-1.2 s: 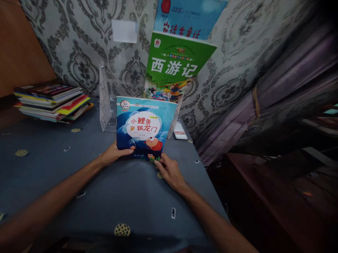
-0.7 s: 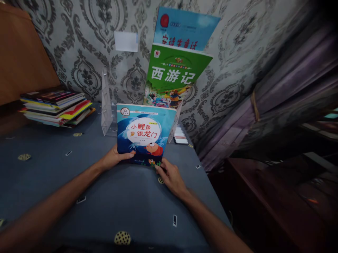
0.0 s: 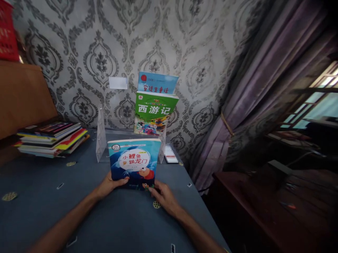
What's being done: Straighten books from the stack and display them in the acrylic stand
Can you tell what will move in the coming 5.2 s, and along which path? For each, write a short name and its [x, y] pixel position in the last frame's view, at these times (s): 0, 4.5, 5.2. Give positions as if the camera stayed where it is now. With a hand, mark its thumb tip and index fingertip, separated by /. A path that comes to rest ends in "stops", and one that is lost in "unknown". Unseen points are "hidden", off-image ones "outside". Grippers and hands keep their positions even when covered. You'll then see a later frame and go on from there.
blue carp picture book: [134, 163] [135, 171] [137, 168]
right hand: [148, 187]/[149, 191] [149, 183]/[143, 184] [148, 181]/[145, 185]

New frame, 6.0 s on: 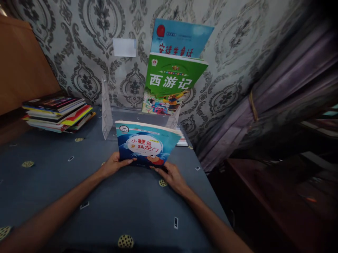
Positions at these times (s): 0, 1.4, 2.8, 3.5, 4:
blue carp picture book: [145, 145] [147, 143] [174, 142] [166, 142] [162, 142]
left hand: [134, 161]/[137, 158] [134, 161]/[137, 148] [155, 143]/[159, 143] [150, 86]/[148, 86] [150, 84]/[147, 83]
right hand: [155, 169]/[150, 163] [156, 167]/[154, 164] [167, 155]/[165, 155] [166, 157]/[164, 158] [164, 159]/[163, 160]

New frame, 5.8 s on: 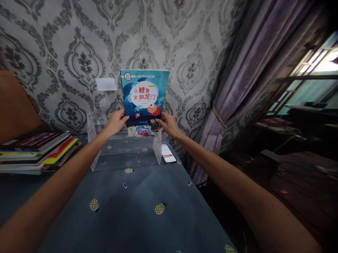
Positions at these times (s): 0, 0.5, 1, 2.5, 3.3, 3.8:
blue carp picture book: [144, 98] [145, 99] [147, 103] [147, 114] stops
right hand: [155, 120]/[153, 115] [156, 120]/[155, 117] [157, 123]/[159, 120] [160, 118]/[158, 120] [159, 118]/[158, 118] [159, 119]/[158, 117]

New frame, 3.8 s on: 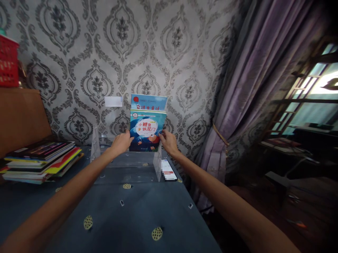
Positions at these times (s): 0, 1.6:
blue carp picture book: [146, 130] [132, 133]
left hand: [132, 137]/[128, 134] outside/[102, 243]
right hand: [159, 134]/[157, 133] [119, 203]/[120, 211]

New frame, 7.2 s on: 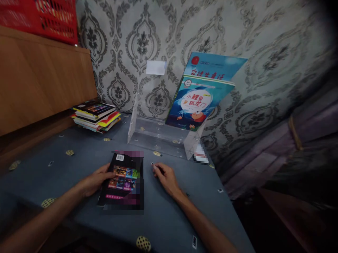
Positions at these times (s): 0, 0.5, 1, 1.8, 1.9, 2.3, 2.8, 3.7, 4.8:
black and magenta glossy book: [121, 179] [143, 179] [143, 180] [142, 180] [143, 180] [142, 181] [143, 178] [145, 163] [156, 168]
right hand: [153, 166]/[152, 171] [147, 176]/[144, 171] [157, 170]/[154, 163] [158, 168]/[156, 161] [158, 168]/[156, 161] [158, 168]/[155, 161] [158, 168]/[155, 161] [159, 170]/[156, 168] [173, 158]/[165, 158]

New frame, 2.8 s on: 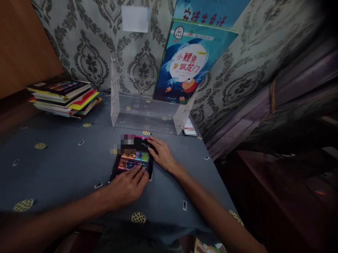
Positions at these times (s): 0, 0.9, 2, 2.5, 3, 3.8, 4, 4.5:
black and magenta glossy book: [134, 160] [133, 145] [146, 148] [143, 150] [142, 153] [150, 163] stops
left hand: [140, 182]/[147, 175] [124, 158]/[125, 141] [133, 124]/[140, 132] [132, 126]/[138, 135] [133, 131]/[132, 128] [139, 146]/[143, 139] [139, 147]/[143, 139] [140, 147]/[143, 135]
right hand: [148, 148]/[145, 141] [149, 150]/[145, 148] [162, 135]/[154, 137] [163, 134]/[153, 138] [159, 137]/[153, 141] [163, 140]/[162, 135] [161, 141]/[161, 136] [156, 146]/[152, 142]

